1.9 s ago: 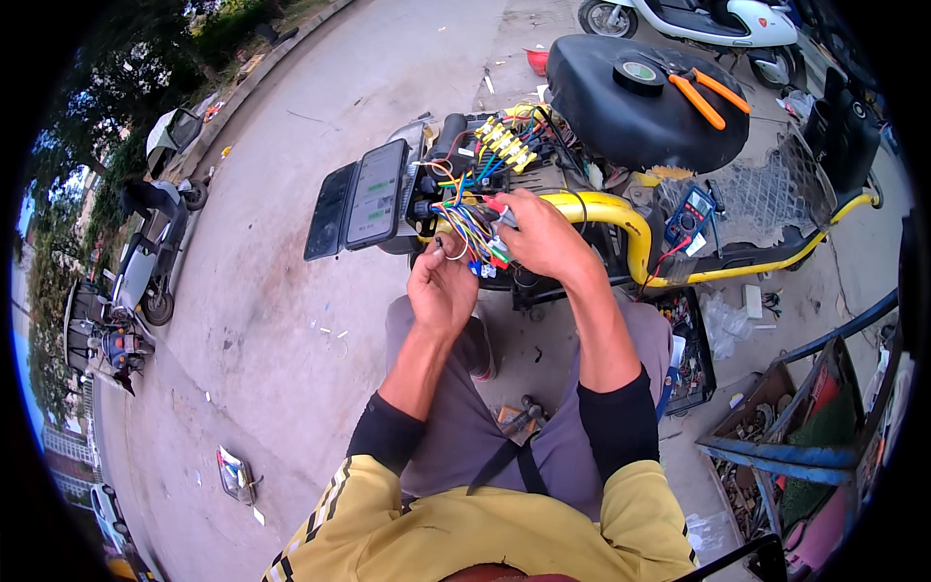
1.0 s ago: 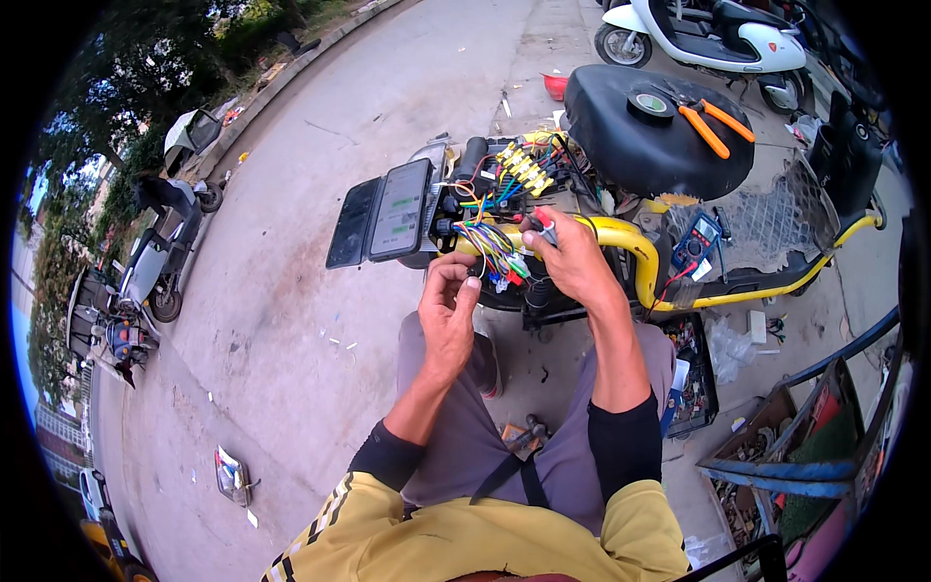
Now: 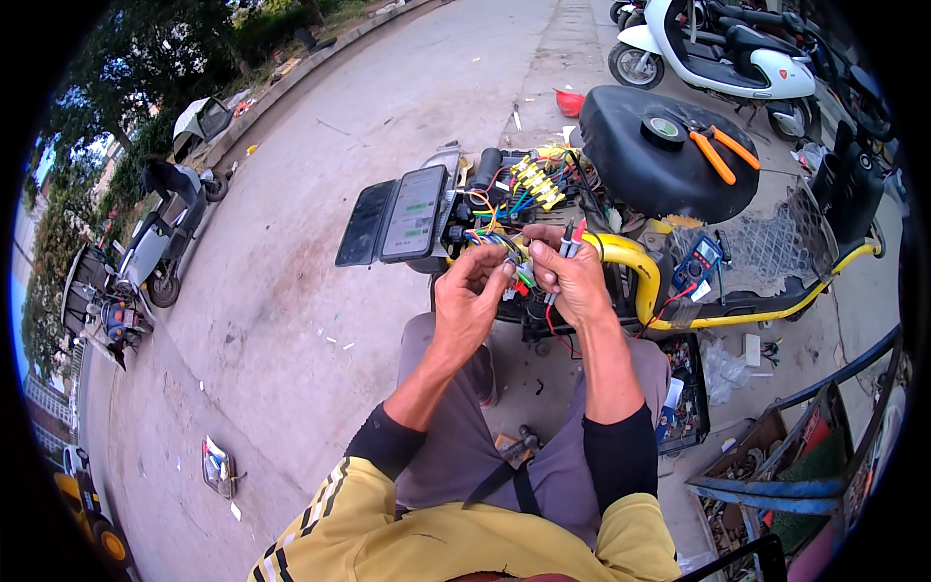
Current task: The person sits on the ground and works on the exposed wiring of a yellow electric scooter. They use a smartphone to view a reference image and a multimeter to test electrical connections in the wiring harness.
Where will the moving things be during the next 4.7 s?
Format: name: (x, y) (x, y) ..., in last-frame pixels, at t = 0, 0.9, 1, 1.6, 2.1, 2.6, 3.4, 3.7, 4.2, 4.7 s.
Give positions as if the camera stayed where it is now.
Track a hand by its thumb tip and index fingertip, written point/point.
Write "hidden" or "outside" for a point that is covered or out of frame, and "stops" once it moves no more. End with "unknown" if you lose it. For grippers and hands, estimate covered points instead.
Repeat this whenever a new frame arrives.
red and black multimeter probes: (572, 242) (568, 246) (570, 246) (572, 243) (573, 244) (570, 246) (567, 245) (563, 247) (585, 248) (616, 259)
left hand: (507, 268)/(503, 253) (520, 263)/(512, 254) (520, 263)/(512, 252) (509, 260)/(505, 248) (506, 256)/(505, 251) (509, 259)/(506, 254) (510, 263)/(502, 257) (510, 263)/(501, 258) (480, 283)/(467, 276) (371, 256)/(399, 254)
right hand: (531, 246)/(526, 233) (529, 249)/(525, 238) (529, 249)/(527, 238) (535, 243)/(534, 238) (534, 242)/(533, 237) (532, 242)/(531, 238) (529, 247)/(529, 242) (526, 252)/(524, 245) (550, 244)/(547, 227) (589, 240)/(577, 235)

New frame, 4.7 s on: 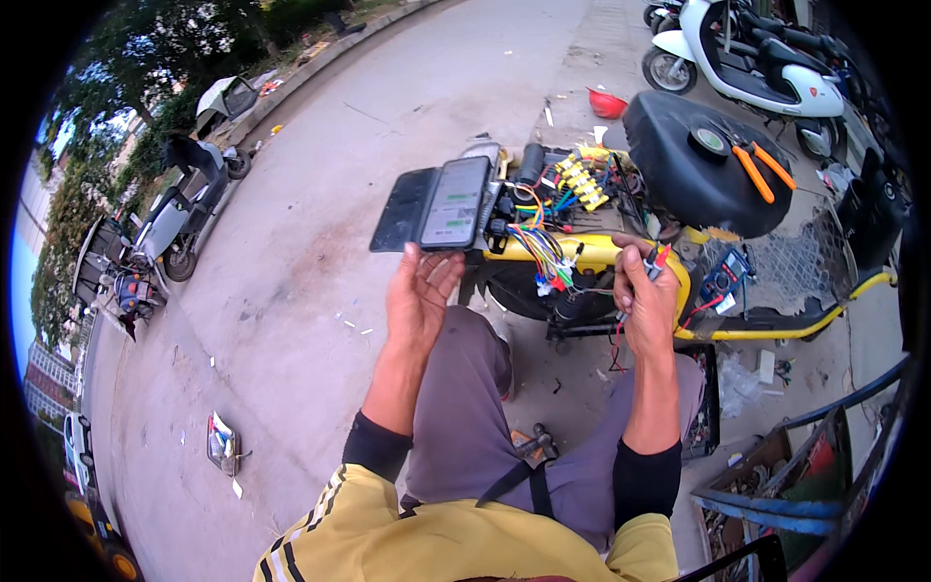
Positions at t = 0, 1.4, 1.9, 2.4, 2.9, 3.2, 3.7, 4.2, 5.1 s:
smartphone in black flip case: (432, 205) (456, 376) (478, 396) (474, 393) (475, 394) (476, 395) (484, 384) (483, 379) (475, 385)
red and black multimeter probes: (653, 265) (598, 399) (557, 429) (556, 431) (559, 432) (562, 428) (565, 420) (564, 422) (555, 424)
left hand: (405, 243)/(432, 243) (452, 428)/(453, 397) (468, 444)/(468, 415) (469, 451)/(468, 418) (470, 438)/(470, 411) (471, 437)/(470, 405) (475, 430)/(472, 399) (477, 422)/(475, 393) (470, 428)/(470, 401)
right hand: (629, 244)/(615, 237) (578, 389)/(562, 376) (540, 422)/(525, 398) (532, 421)/(522, 404) (535, 420)/(526, 405) (534, 418)/(527, 401) (542, 408)/(534, 395) (539, 410)/(535, 389) (532, 417)/(526, 397)

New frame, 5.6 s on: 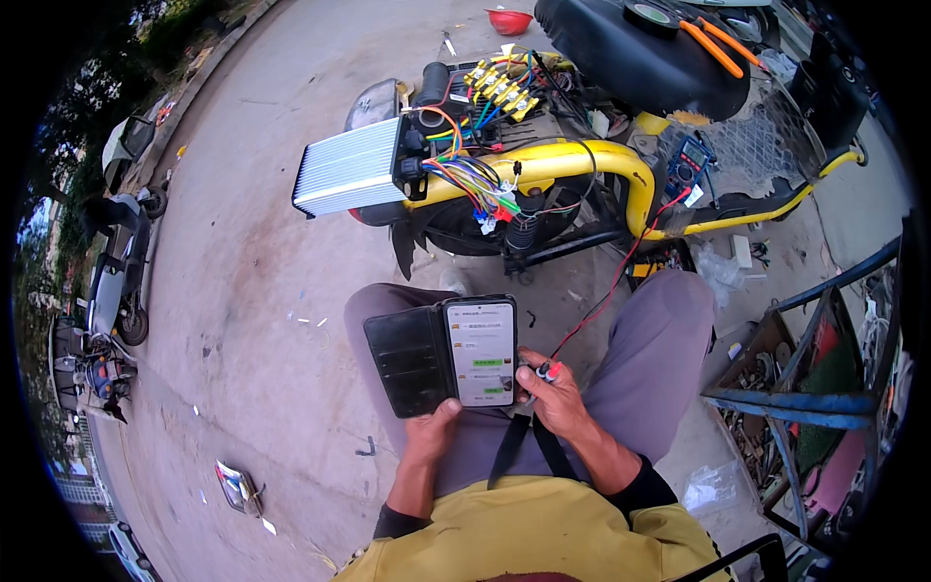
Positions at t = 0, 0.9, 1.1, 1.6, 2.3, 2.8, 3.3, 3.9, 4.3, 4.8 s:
smartphone in black flip case: (442, 356) (436, 354) (436, 356) (436, 356) (438, 356) (444, 352) (444, 353) (444, 347) (440, 343) (461, 336)
red and black multimeter probes: (545, 374) (542, 375) (541, 375) (543, 376) (543, 377) (548, 369) (551, 373) (551, 372) (563, 355) (651, 314)
left hand: (457, 404)/(447, 367) (455, 405)/(445, 365) (455, 405)/(444, 366) (454, 406)/(443, 367) (455, 408)/(445, 366) (460, 402)/(450, 360) (459, 402)/(443, 359) (459, 400)/(449, 355) (457, 400)/(446, 353) (469, 391)/(462, 346)
right hand: (520, 367)/(501, 359) (515, 371)/(496, 357) (514, 371)/(496, 353) (516, 370)/(497, 354) (516, 372)/(500, 354) (521, 368)/(505, 349) (524, 371)/(504, 351) (524, 369)/(505, 347) (541, 354)/(550, 324) (638, 317)/(633, 290)

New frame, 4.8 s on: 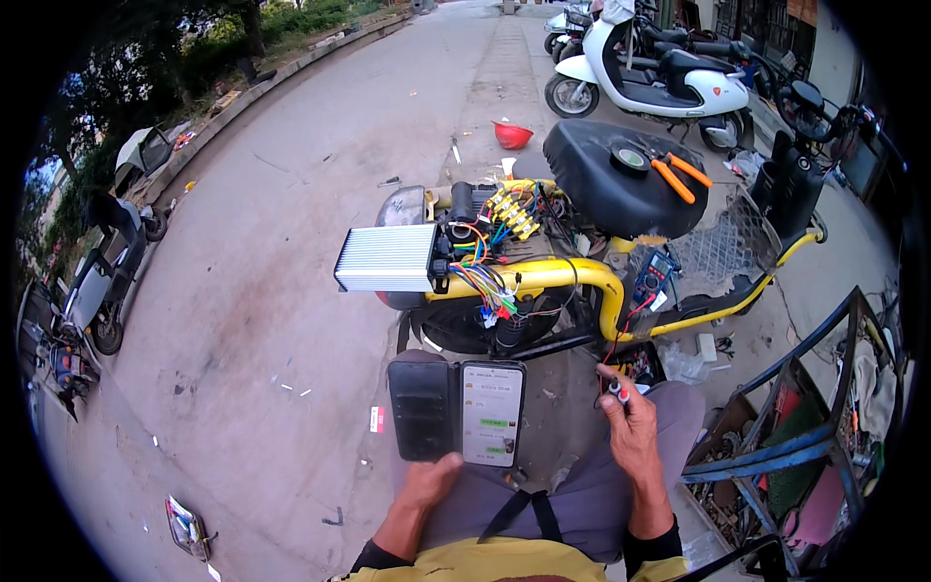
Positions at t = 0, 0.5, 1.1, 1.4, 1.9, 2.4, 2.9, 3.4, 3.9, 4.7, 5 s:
smartphone in black flip case: (455, 412) (458, 408) (447, 390) (453, 382) (399, 374) (410, 354) (435, 315) (463, 328) (460, 330) (487, 350) (491, 354)
red and black multimeter probes: (618, 391) (647, 332) (617, 314) (617, 326) (615, 341) (583, 334) (548, 308) (533, 316) (525, 311) hidden hidden
left hand: (460, 458)/(454, 422) (459, 455)/(455, 422) (455, 440)/(447, 401) (463, 439)/(455, 402) (413, 447)/(407, 398) (424, 426)/(416, 374) (448, 391)/(451, 331) (478, 387)/(478, 338) (474, 389)/(476, 339) (489, 408)/(491, 356) (488, 414)/(493, 362)
right hand: (608, 393)/(604, 374) (641, 348)/(645, 311) (612, 330)/(612, 318) (615, 345)/(614, 333) (610, 362)/(601, 343) (590, 358)/(570, 329) (545, 332)/(529, 300) (522, 334)/(510, 308) (532, 324)/(516, 297) (524, 376)/(526, 316) (518, 405)/(512, 341)

